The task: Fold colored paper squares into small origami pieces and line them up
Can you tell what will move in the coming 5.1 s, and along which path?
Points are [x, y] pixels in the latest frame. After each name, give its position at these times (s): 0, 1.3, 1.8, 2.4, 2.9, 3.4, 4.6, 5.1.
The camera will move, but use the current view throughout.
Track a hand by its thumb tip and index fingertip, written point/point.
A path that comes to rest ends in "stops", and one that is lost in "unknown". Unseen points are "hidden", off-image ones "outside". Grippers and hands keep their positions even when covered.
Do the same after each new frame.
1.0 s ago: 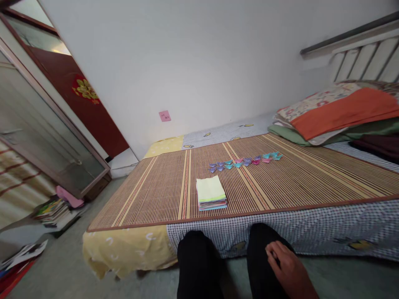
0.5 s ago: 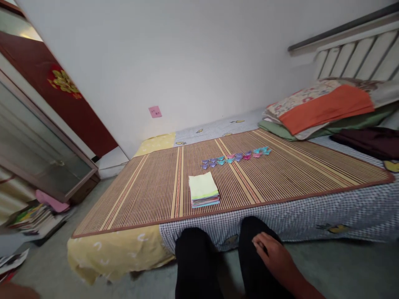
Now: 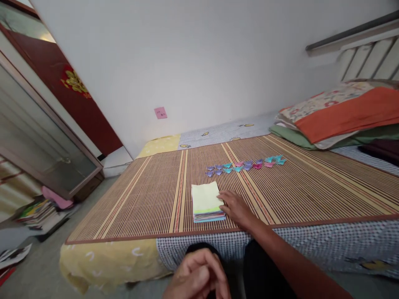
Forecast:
pale yellow paper square: [206, 196] [205, 193] [206, 195] [207, 199] [217, 260] [237, 263] [249, 272] [248, 261]
right hand: [222, 205]/[217, 199] [203, 209]/[202, 201] [209, 209]/[207, 200] [216, 201]/[214, 202] [245, 267]/[227, 264] [254, 256]/[258, 269] [263, 277]/[262, 294] [257, 266]/[264, 280]

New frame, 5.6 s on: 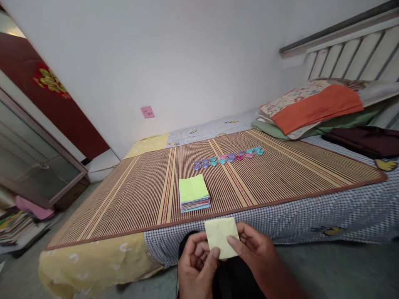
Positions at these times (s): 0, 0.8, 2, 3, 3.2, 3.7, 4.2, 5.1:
pale yellow paper square: [222, 236] [227, 237] [208, 226] [212, 231] [221, 239] [223, 237] [213, 232] [218, 239]
left hand: [219, 244]/[211, 238] [215, 239]/[231, 247] [210, 230]/[216, 231] [220, 237]/[220, 232] [224, 241]/[224, 238] [220, 245]/[224, 241] [207, 242]/[213, 238] [219, 243]/[226, 246]
right hand: [225, 237]/[223, 238] [231, 225]/[232, 241] [232, 241]/[227, 247] [228, 236]/[231, 239] [229, 236]/[236, 249] [237, 241]/[230, 240] [232, 247]/[229, 255] [231, 240]/[237, 253]

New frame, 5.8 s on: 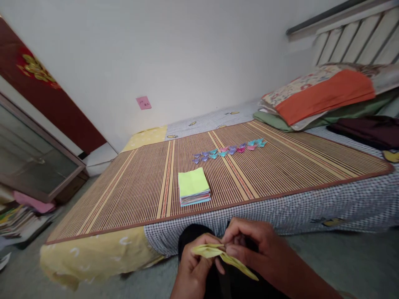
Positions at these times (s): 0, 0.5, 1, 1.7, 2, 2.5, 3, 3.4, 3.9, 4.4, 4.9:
pale yellow paper square: [223, 257] [227, 257] [217, 240] [214, 249] [222, 257] [228, 258] [217, 254] [220, 251] [218, 237] [219, 242] [215, 224]
left hand: [218, 246]/[228, 256] [225, 249]/[232, 266] [216, 238]/[213, 221] [218, 243]/[206, 226] [220, 249]/[216, 236] [217, 270]/[221, 236] [208, 236]/[202, 231] [216, 237]/[210, 235] [208, 227]/[212, 240] [212, 232]/[212, 244] [211, 236]/[195, 213]
right hand: [226, 245]/[227, 252] [221, 245]/[223, 253] [222, 234]/[222, 245] [233, 242]/[223, 239] [234, 244]/[220, 238] [233, 243]/[226, 239] [229, 235]/[228, 239] [222, 235]/[227, 244] [224, 230]/[235, 249] [223, 235]/[231, 256] [224, 231]/[231, 255]

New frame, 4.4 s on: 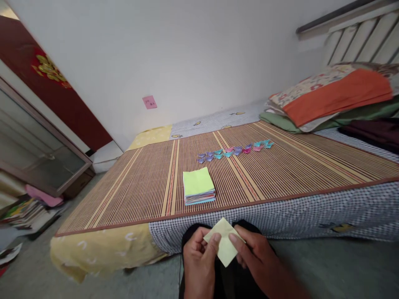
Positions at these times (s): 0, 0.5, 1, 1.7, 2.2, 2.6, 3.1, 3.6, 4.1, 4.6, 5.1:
pale yellow paper square: [224, 241] [221, 223] [220, 235] [220, 243] [222, 246] [221, 250] [219, 251] [220, 249] [221, 250] [227, 254] [231, 256]
left hand: [218, 230]/[218, 243] [217, 235]/[200, 211] [214, 239]/[215, 222] [221, 238]/[221, 244] [224, 242]/[222, 245] [221, 238]/[220, 245] [220, 238]/[209, 239] [222, 237]/[211, 236] [223, 238]/[212, 233] [220, 243]/[219, 260] [222, 246]/[223, 263]
right hand: [228, 234]/[237, 255] [230, 230]/[237, 255] [236, 232]/[228, 219] [231, 233]/[234, 246] [229, 235]/[234, 247] [228, 238]/[237, 254] [226, 240]/[238, 256] [227, 238]/[239, 255] [225, 235]/[226, 236] [230, 233]/[234, 249] [229, 233]/[235, 248]

